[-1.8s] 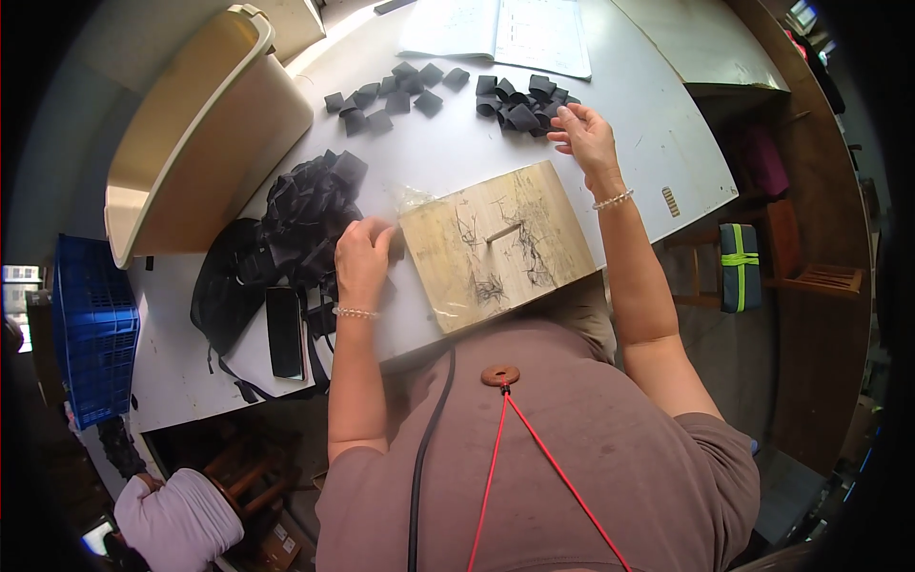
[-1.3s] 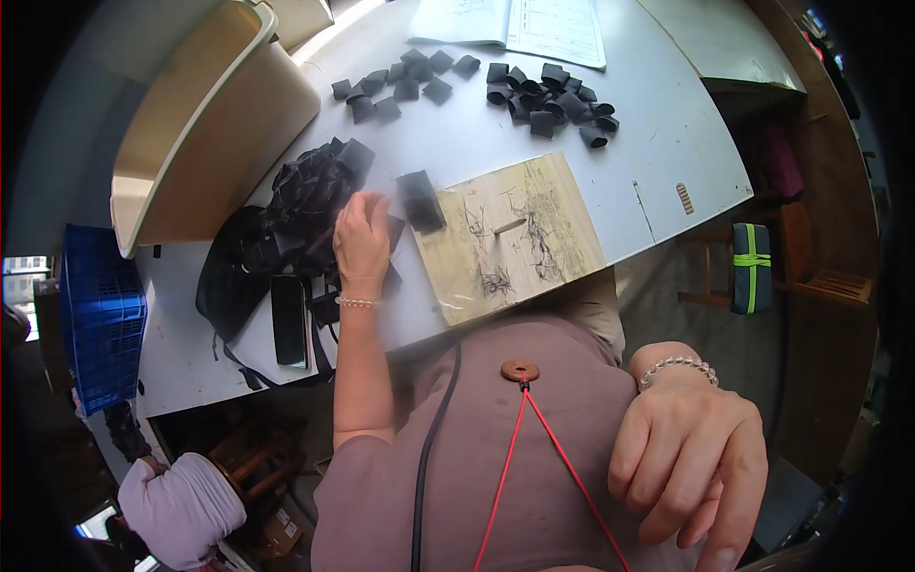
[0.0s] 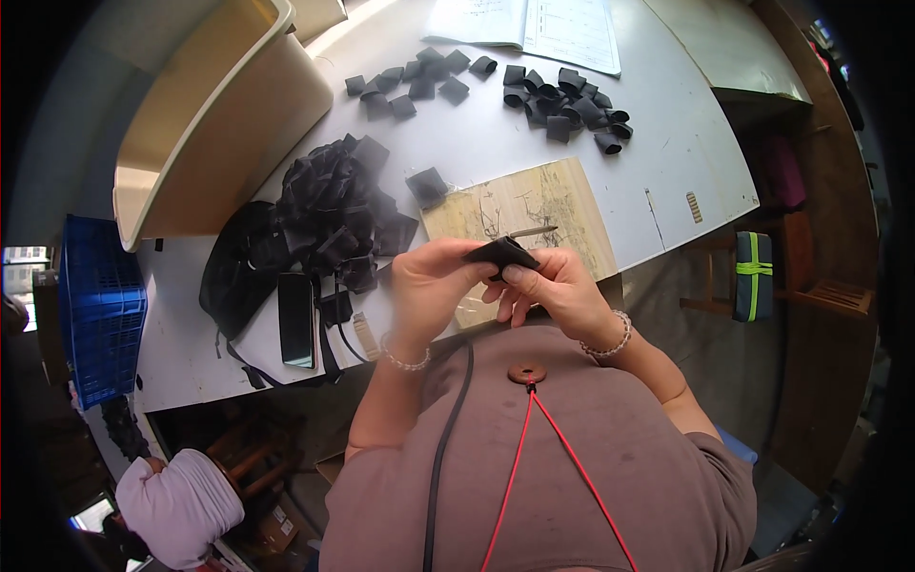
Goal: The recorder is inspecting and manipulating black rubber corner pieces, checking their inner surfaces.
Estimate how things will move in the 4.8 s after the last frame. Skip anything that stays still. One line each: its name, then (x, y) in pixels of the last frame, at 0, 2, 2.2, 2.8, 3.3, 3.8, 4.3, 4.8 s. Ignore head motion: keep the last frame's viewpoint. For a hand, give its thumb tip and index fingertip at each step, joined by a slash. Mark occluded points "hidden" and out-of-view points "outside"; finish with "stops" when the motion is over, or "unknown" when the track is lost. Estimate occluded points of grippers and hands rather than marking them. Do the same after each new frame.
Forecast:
black rubber corner piece: (502, 256) (509, 249) (518, 269) (532, 290) (549, 221) (568, 245) (560, 247) (550, 248)
left hand: (486, 267)/(486, 250) (496, 260)/(492, 245) (506, 259)/(506, 248) (514, 280)/(525, 288) (506, 195)/(522, 224) (568, 255)/(571, 212) (550, 243)/(557, 229) (535, 210)/(537, 212)
right hand: (511, 270)/(490, 278) (524, 269)/(525, 260) (531, 280)/(527, 280) (553, 276)/(542, 286) (581, 222)/(559, 233) (591, 236)/(576, 252) (577, 238)/(564, 250) (569, 244)/(559, 261)

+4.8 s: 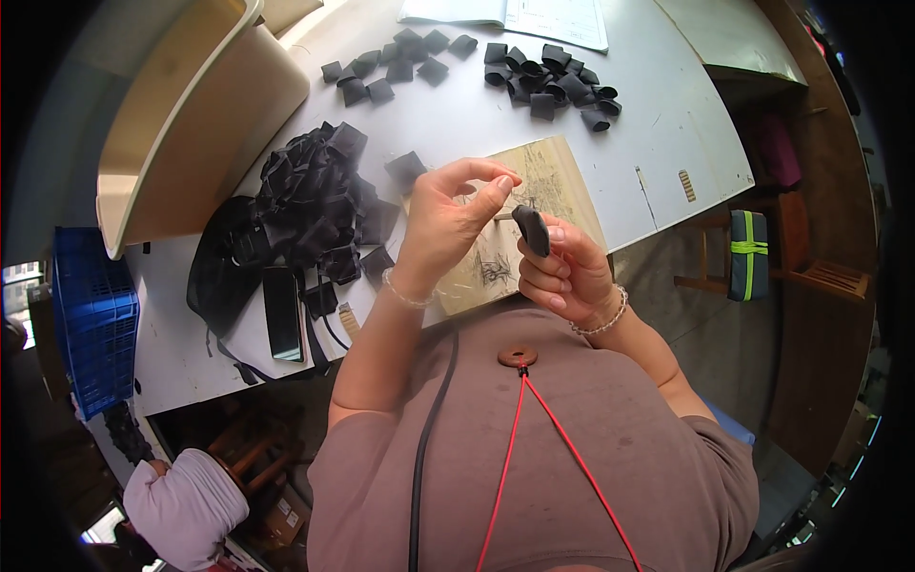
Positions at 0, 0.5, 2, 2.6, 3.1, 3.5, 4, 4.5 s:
black rubber corner piece: (532, 230) (536, 227) (523, 241) (530, 231) (527, 202) (523, 204) (527, 213) (524, 199)
left hand: (514, 190)/(517, 192) (500, 197)/(508, 191) (515, 231)/(536, 220) (514, 199)/(531, 209) (498, 159)/(524, 177) (501, 162)/(527, 177) (515, 171)/(525, 186) (504, 167)/(510, 167)
right hand: (551, 225)/(542, 244) (556, 222)/(531, 230) (547, 229)/(534, 249) (552, 215)/(542, 241) (552, 199)/(542, 220) (540, 214)/(533, 232) (545, 223)/(523, 236) (530, 229)/(524, 223)

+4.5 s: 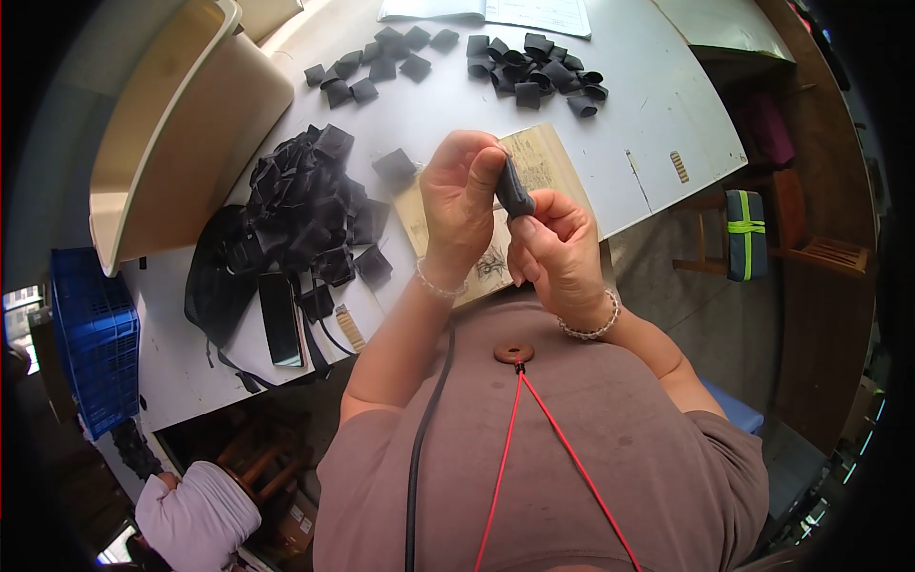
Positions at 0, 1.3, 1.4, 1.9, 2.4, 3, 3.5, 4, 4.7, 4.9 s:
black rubber corner piece: (512, 187) (502, 183) (510, 192) (556, 219) (528, 203) (545, 110) (525, 76) stops
black rubber corner piece: (395, 169) (395, 169) (395, 169) (395, 169) (395, 169) (395, 169) (397, 154) (397, 202) (471, 249) (471, 241)
left hand: (489, 156)/(496, 157) (475, 168)/(485, 155) (485, 181)/(489, 159) (540, 228)/(536, 195) (502, 191)/(513, 177) (400, 144)/(389, 127) (385, 165)/(380, 154) (376, 215)/(374, 207) (439, 260)/(441, 228) (453, 255)/(451, 244)
right hand: (520, 218)/(513, 212) (512, 205)/(521, 178) (520, 210)/(529, 186) (553, 227)/(563, 216) (541, 218)/(549, 200) (557, 128)/(569, 110) (608, 92)/(600, 69) (626, 538)/(619, 545) (486, 246)/(478, 247) (488, 244)/(491, 244)

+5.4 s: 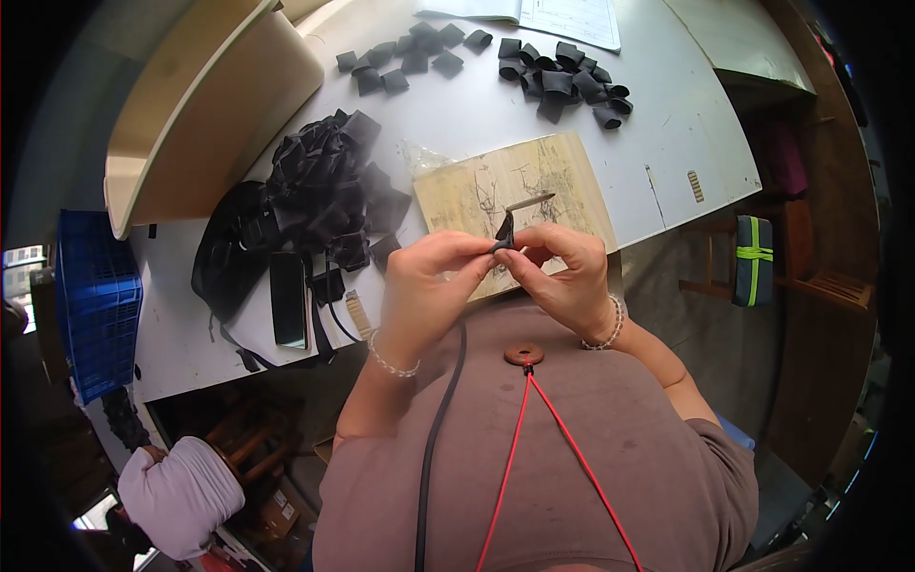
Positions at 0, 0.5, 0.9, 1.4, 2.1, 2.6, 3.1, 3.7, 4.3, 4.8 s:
black rubber corner piece: (503, 235) (502, 233) (503, 239) (498, 236) (518, 266) (531, 257) (550, 259) (572, 231) (561, 212) (566, 204)
left hand: (488, 257)/(489, 244) (490, 252)/(493, 238) (490, 241)/(490, 228) (490, 230)/(489, 216) (500, 245)/(513, 267) (503, 244)/(515, 271) (511, 238)/(522, 245) (521, 238)/(546, 226) (486, 195)/(536, 194) (504, 183)/(529, 195)
right hand: (505, 257)/(515, 241) (509, 250)/(515, 233) (510, 248)/(511, 236) (511, 250)/(512, 237) (523, 258)/(530, 250) (538, 245)/(533, 244) (555, 245)/(561, 218) (570, 220)/(569, 204) (575, 205)/(578, 196) (575, 199)/(574, 189)

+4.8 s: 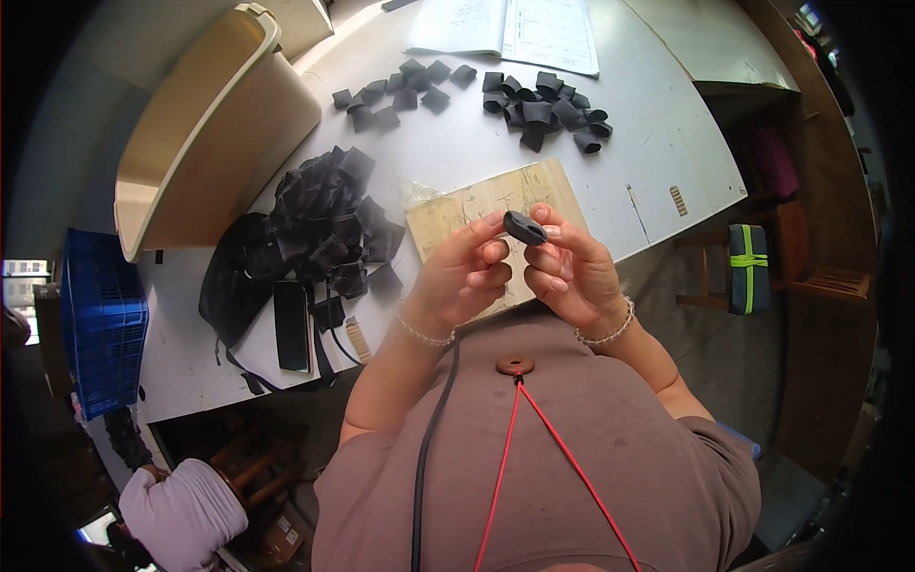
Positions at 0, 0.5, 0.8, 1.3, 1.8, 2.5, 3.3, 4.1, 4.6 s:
black rubber corner piece: (525, 229) (522, 236) (527, 231) (529, 227) (535, 234) (531, 228) (506, 203) (513, 212) (514, 213)
left hand: (484, 213)/(506, 222) (487, 234)/(512, 244) (476, 225)/(487, 222) (521, 240)/(520, 216) (529, 236)/(527, 216) (516, 227)/(528, 210) (483, 187)/(504, 186) (489, 196)/(507, 194) (488, 197)/(507, 198)
right hand: (550, 223)/(548, 214) (547, 229)/(547, 218) (557, 229)/(554, 219) (538, 244)/(539, 229) (557, 244)/(545, 243) (538, 246)/(541, 233) (503, 218)/(518, 197) (517, 225)/(525, 208) (518, 229)/(528, 217)

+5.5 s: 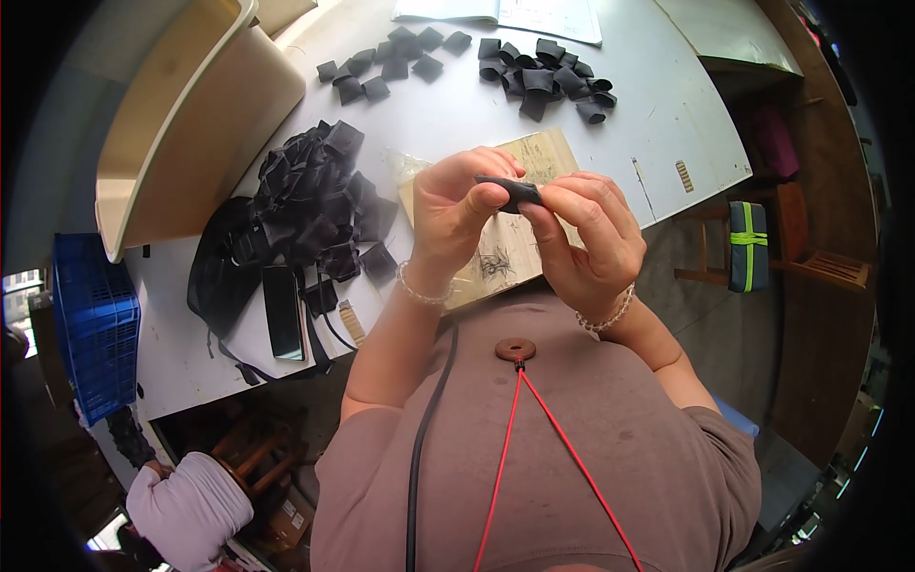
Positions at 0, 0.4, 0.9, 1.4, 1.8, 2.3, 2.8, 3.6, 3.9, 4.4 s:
black rubber corner piece: (512, 193) (516, 198) (505, 190) (509, 188) (505, 173) (500, 174) (506, 183) (503, 193) stops
left hand: (496, 191)/(507, 189) (507, 202)/(516, 187) (494, 192)/(507, 177) (485, 179)/(505, 172) (497, 161)/(505, 159) (490, 166)/(501, 160) (500, 178)/(511, 176) (510, 207)/(510, 185) (509, 200)/(506, 182) (507, 214)/(508, 187)
right hand: (525, 204)/(542, 191) (529, 212)/(545, 207) (520, 204)/(536, 197) (517, 202)/(536, 193) (504, 202)/(520, 184) (509, 195)/(530, 176) (519, 199)/(534, 193) (521, 205)/(533, 192) stops

